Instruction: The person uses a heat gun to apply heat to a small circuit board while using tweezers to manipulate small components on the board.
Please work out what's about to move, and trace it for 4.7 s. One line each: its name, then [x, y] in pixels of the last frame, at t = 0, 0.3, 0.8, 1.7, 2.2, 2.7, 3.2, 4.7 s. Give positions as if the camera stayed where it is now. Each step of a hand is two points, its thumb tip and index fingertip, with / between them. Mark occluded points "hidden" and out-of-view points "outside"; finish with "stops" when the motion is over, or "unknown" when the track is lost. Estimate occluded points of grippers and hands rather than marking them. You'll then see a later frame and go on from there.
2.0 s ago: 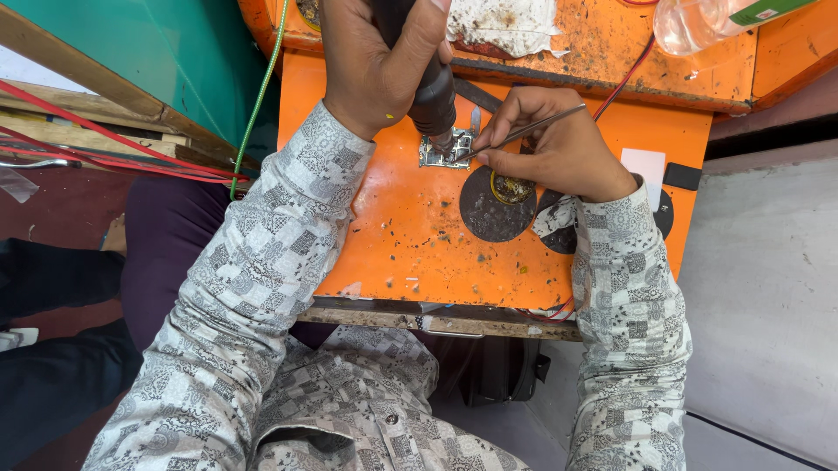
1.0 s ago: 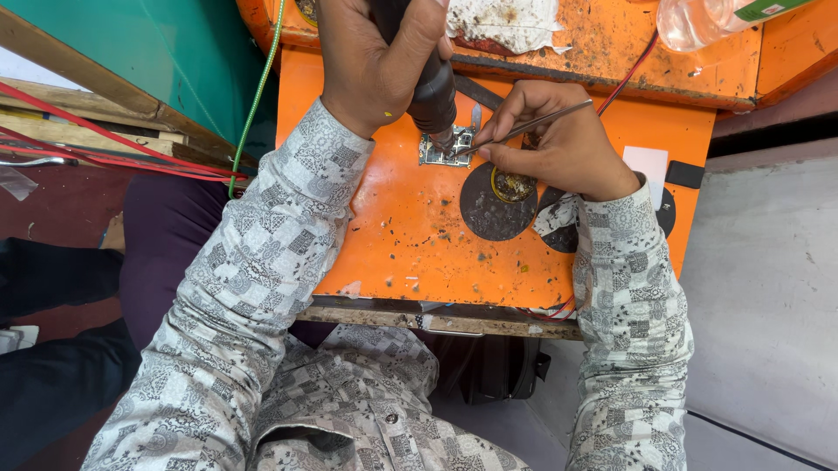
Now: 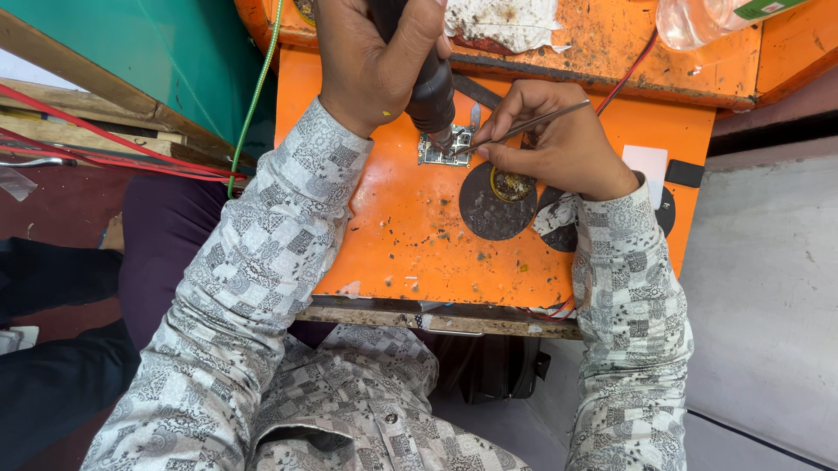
black heat gun with hose: [419, 65] [419, 66] [419, 67] [418, 66] [405, 37] [400, 18] [397, 33] [416, 62]
metal tweezers: [524, 128] [523, 129] [522, 129] [520, 129] [532, 128] [549, 125] [544, 116] [523, 130]
left hand: [436, 3]/[437, 24] [436, 4]/[436, 23] [438, 5]/[437, 23] [430, 4]/[433, 21] outside outside outside outside/[424, 6]
right hand: [484, 150]/[500, 140] [484, 153]/[500, 142] [484, 152]/[499, 141] [477, 152]/[493, 140] [488, 157]/[508, 143] [528, 146]/[541, 128] [509, 133]/[521, 115] [487, 150]/[505, 144]

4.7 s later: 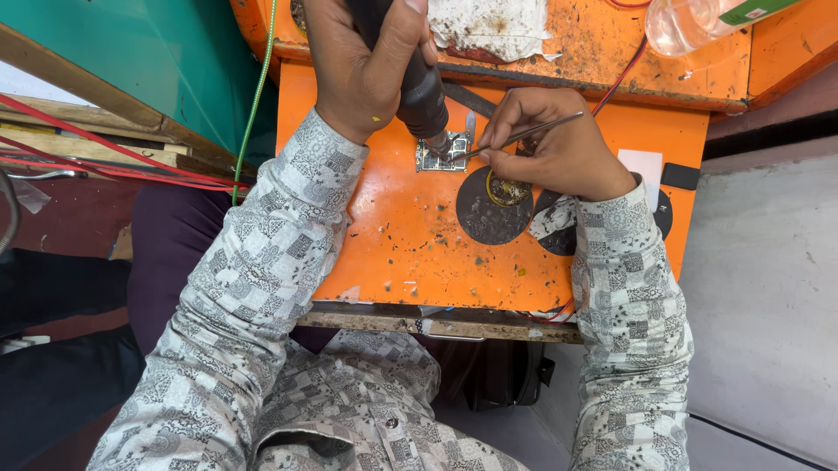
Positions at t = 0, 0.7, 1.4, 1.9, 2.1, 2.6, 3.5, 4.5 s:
black heat gun with hose: [411, 72] [411, 72] [384, 39] [384, 34] [384, 35] [378, 39] [383, 45] [379, 32]
metal tweezers: [519, 136] [516, 136] [534, 119] [528, 133] [517, 173] [548, 83] [533, 97] [569, 61]
left hand: [416, 7]/[418, 18] [413, 5]/[416, 15] outside/[408, 4] outside/[409, 7] outside/[406, 6] outside/[400, 7] [404, 1]/[406, 10] outside
right hand: [484, 156]/[501, 150] [483, 155]/[496, 149] [546, 130]/[547, 110] [552, 138]/[531, 122] [543, 165]/[521, 152] [552, 71]/[545, 45] [524, 87]/[521, 71] [550, 60]/[548, 47]

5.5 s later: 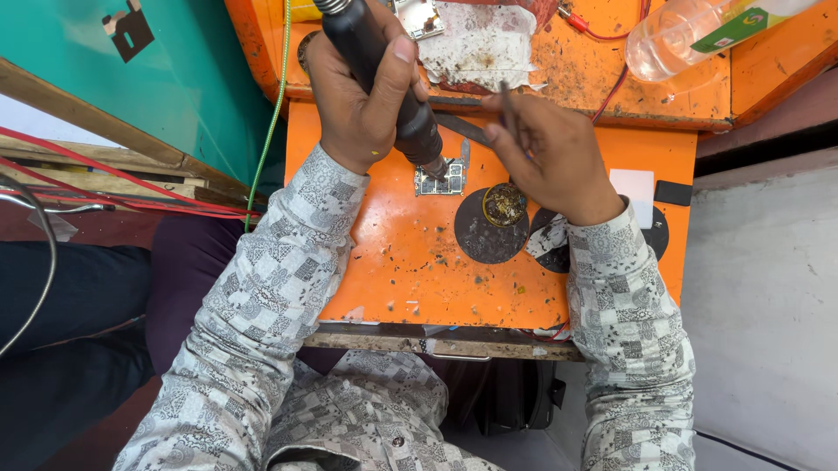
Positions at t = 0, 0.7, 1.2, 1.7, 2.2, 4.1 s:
black heat gun with hose: [386, 81] [395, 95] [395, 94] [418, 103] [586, 213] hidden
metal tweezers: [508, 115] [490, 130] [480, 133] [496, 153] stops
left hand: [406, 46]/[408, 55] [409, 49]/[410, 64] [408, 49]/[408, 65] [474, 112]/[459, 99] [595, 274]/[645, 271] [372, 276]/[359, 259]
right hand: [492, 128]/[492, 100] [475, 147]/[483, 126] [470, 150]/[477, 116] [518, 138]/[531, 147] [629, 265]/[580, 209] unknown

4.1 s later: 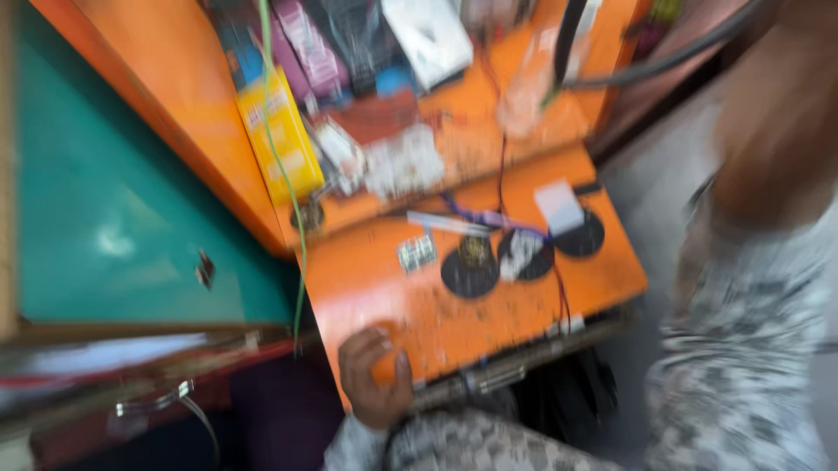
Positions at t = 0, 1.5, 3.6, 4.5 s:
purple and blue toothbrush: [488, 218] hidden [597, 11] [472, 190]
left hand: [400, 351]/[385, 342] outside outside/[109, 461] outside

